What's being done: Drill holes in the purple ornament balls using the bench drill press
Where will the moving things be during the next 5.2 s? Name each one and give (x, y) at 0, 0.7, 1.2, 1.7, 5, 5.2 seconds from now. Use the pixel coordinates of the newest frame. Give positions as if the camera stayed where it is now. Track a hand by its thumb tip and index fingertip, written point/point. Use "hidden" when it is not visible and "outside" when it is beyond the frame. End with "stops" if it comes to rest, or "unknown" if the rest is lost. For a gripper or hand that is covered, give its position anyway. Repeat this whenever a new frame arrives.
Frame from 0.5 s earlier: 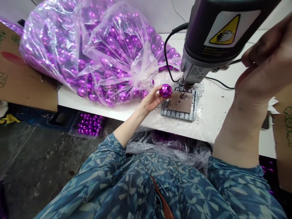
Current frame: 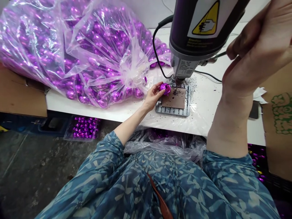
drill press feed lever: hidden (221, 56) (221, 56) (217, 62) hidden hidden
purple ornament ball: (166, 89) (174, 92) (175, 95) (176, 95) hidden hidden
left hand: (166, 89)/(163, 83) (174, 98)/(171, 88) (179, 100)/(174, 90) (178, 100)/(174, 91) (165, 95)/(164, 88) (167, 94)/(166, 87)

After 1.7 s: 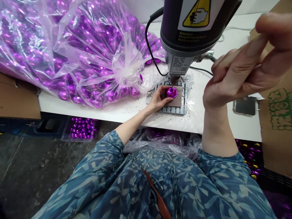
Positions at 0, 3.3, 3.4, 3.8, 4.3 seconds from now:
drill press feed lever: (212, 58) hidden hidden (218, 46) (219, 45)
purple ornament ball: hidden (161, 92) (162, 92) (166, 92) (171, 93)
left hand: (175, 98)/(171, 89) (162, 93)/(160, 86) (163, 93)/(162, 85) (168, 94)/(166, 86) (174, 98)/(169, 89)

